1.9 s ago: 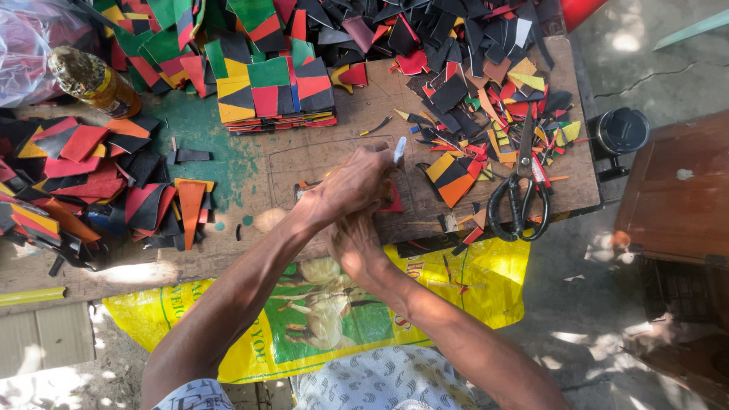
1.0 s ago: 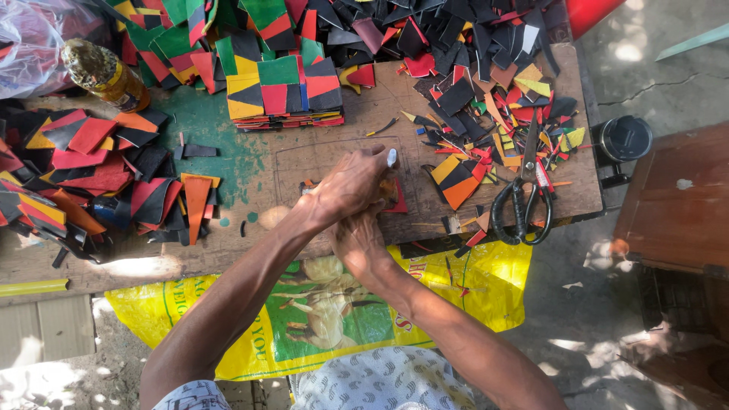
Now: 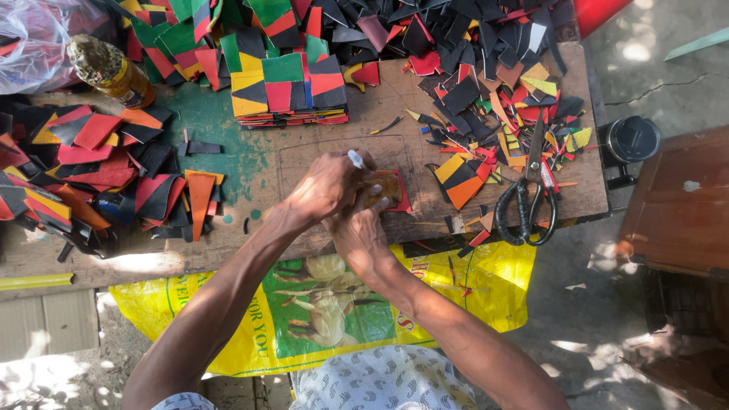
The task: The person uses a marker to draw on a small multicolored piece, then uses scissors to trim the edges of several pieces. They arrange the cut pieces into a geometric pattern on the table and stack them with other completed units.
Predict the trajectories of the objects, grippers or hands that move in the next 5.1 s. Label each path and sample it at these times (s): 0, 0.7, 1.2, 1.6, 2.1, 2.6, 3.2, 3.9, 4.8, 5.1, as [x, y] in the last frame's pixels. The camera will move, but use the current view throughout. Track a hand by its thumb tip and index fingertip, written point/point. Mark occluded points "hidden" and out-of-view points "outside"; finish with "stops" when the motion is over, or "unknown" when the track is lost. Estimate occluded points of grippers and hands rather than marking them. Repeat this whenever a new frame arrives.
white pen: [357, 161] [331, 162] [314, 174] [286, 156] [290, 169] [287, 164] [281, 171] [289, 189] [267, 188] [277, 201]
yellow-brown flat template: [379, 189] [374, 188] [365, 195] [356, 192] stops
left hand: [373, 182]/[368, 170] [345, 177]/[350, 166] [323, 179]/[330, 173] [308, 174]/[309, 171] [301, 183]/[305, 175] [294, 178]/[297, 176] [291, 182]/[294, 179] [294, 203]/[296, 196] [283, 205]/[288, 194] [291, 213]/[295, 205]
right hand: [339, 219]/[335, 191] [341, 221]/[324, 193] [343, 224]/[324, 192] [342, 225]/[314, 190] stops

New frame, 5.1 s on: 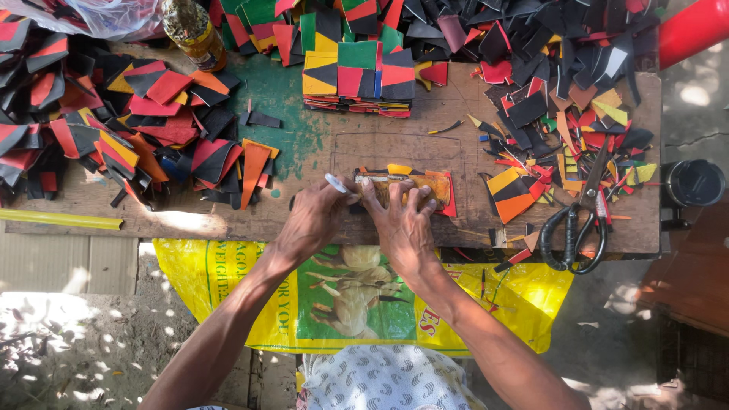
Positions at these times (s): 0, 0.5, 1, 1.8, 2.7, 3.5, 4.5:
white pen: [337, 184] [338, 185] [348, 183] [372, 187] [388, 189] [390, 178] [424, 192]
left hand: [348, 199]/[354, 191] [348, 199]/[356, 189] [348, 199]/[364, 186] [360, 204]/[373, 194] [382, 207]/[395, 194] [392, 202]/[399, 191] [419, 212]/[427, 194]
right hand: [390, 219]/[367, 180] [392, 223]/[366, 181] [396, 213]/[364, 180] [395, 214]/[373, 183] [401, 206]/[390, 191] [419, 203]/[397, 185] [440, 204]/[413, 164]

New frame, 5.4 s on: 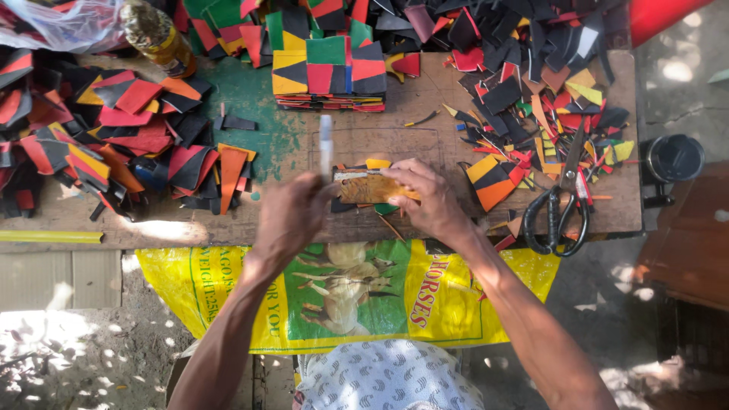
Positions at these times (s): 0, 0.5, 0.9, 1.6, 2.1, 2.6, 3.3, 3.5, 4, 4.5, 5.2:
white pen: [326, 148] [261, 179] [255, 186] stops
yellow-brown flat template: [376, 188] [370, 184] [473, 184] [480, 179] stops
black-handled scissors: [566, 188] [566, 188] [566, 188] [566, 188] [566, 188] [564, 186] [598, 254] [518, 284] [394, 301] [386, 305] [466, 312]
black leather piece: [341, 203] [341, 203] [341, 203] [341, 203] [341, 203] [339, 184] [344, 197] [368, 202] [396, 214] [409, 223] [476, 243]
left hand: [333, 193]/[328, 195] [268, 203]/[256, 213] [252, 228]/[256, 225] [414, 356]/[435, 356] [315, 186]/[306, 164] [349, 194]/[329, 182] [337, 206]/[331, 201] [360, 216]/[350, 198] [389, 224]/[384, 201] [400, 227]/[395, 208] [470, 242]/[462, 219]
right hand: [394, 199]/[383, 170] [385, 197]/[380, 169] [472, 193]/[486, 157] outside [556, 224]/[568, 215] [543, 225]/[582, 205] [577, 288]/[581, 253] [502, 307]/[510, 289] [398, 300]/[405, 292] [391, 293]/[402, 291] [437, 300]/[437, 311]

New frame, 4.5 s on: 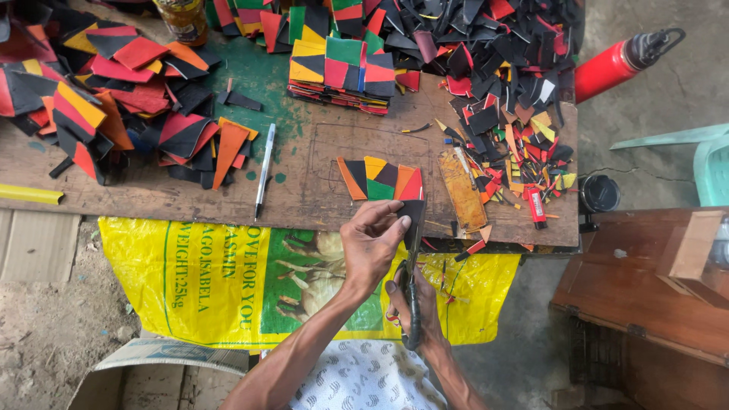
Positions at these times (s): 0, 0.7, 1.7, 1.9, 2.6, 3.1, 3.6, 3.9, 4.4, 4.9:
black-handled scissors: [410, 273] [466, 292] [423, 272] [421, 272] [422, 273] [459, 274] [450, 275] [450, 274] [453, 273] [440, 275]
black leather piece: [411, 218] [466, 242] [417, 220] [416, 220] [413, 219] [329, 189] [325, 185] [324, 179] stops
green, yellow and black patchwork piece: [380, 179] [380, 179] [380, 179] [380, 179] [380, 179] [380, 179] [380, 179] [380, 179] [400, 184] [407, 195]
left hand: [405, 220]/[400, 204] [458, 240]/[450, 220] [408, 215]/[409, 207] [408, 215]/[408, 206] [408, 217]/[410, 208] [324, 183]/[338, 162] [313, 178]/[326, 144] [376, 181]/[378, 150] [382, 181]/[392, 159] [400, 198]/[397, 179]
right hand: [387, 284]/[394, 284] [422, 297]/[420, 308] [385, 289]/[400, 282] [387, 285]/[400, 281] [400, 289]/[403, 294] [428, 283]/[428, 296] [419, 287]/[422, 303] [415, 287]/[422, 303] [416, 290]/[423, 304] [400, 300]/[404, 295]

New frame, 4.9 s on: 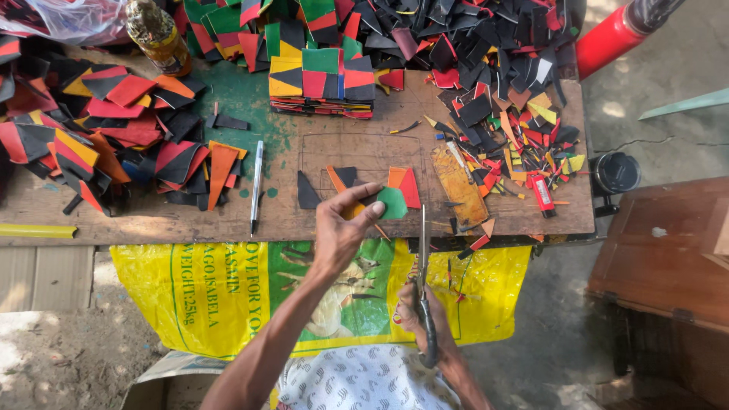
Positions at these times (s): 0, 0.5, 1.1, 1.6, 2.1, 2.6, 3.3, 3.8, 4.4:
black-handled scissors: [423, 285] [411, 276] [415, 280] [417, 282] [447, 286] [443, 282] [424, 281] [426, 278] [451, 284]
green, yellow and black patchwork piece: [380, 204] [396, 219] [404, 224] [408, 226] [365, 187] [370, 183] [378, 176] stops
orange leather wedge: [395, 178] [395, 178] [395, 178] [395, 178] [395, 178] [397, 178] [404, 211] [412, 218] [417, 175]
left hand: [382, 206]/[379, 186] [403, 226]/[396, 204] [411, 231]/[405, 210] [415, 237]/[411, 215] [361, 176]/[365, 161] [389, 192]/[392, 167] [403, 204]/[394, 209] [417, 215]/[407, 219] [408, 178]/[415, 178]
right hand: [397, 308]/[403, 301] [383, 294]/[394, 282] [394, 290]/[398, 292] [400, 294]/[399, 306] [426, 296]/[426, 311] [420, 292]/[424, 308] [399, 299]/[403, 293] [405, 290]/[408, 294] [428, 290]/[426, 308]

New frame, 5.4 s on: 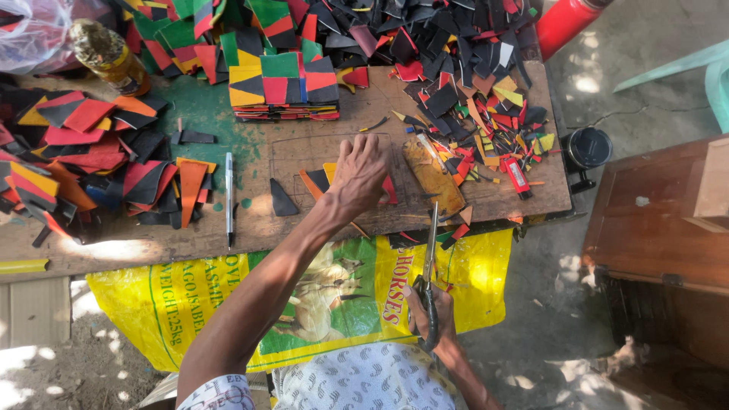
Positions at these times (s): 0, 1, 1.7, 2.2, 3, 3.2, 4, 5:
black-handled scissors: [427, 279] [424, 268] [427, 276] [423, 271] [420, 274] [421, 275] [444, 254] [448, 170]
green, yellow and black patchwork piece: [331, 173] [331, 173] [331, 173] [331, 173] [331, 173] [331, 173] [331, 173] [313, 169]
red leather piece: [388, 189] [426, 212] [428, 219] [421, 215] [416, 217] [414, 217] [412, 214] [387, 177]
left hand: [378, 197]/[381, 158] [423, 215]/[414, 198] [429, 221]/[416, 208] [416, 223]/[417, 205] [412, 223]/[412, 206] [410, 225]/[411, 206] [406, 220]/[411, 202] [275, 199]/[262, 183]
right hand: [405, 290]/[411, 304] [397, 278]/[405, 282] [405, 290]/[406, 301] [394, 293]/[408, 285] [402, 289]/[404, 290] [405, 290]/[408, 297] [421, 266]/[434, 280] [324, 190]/[321, 170]

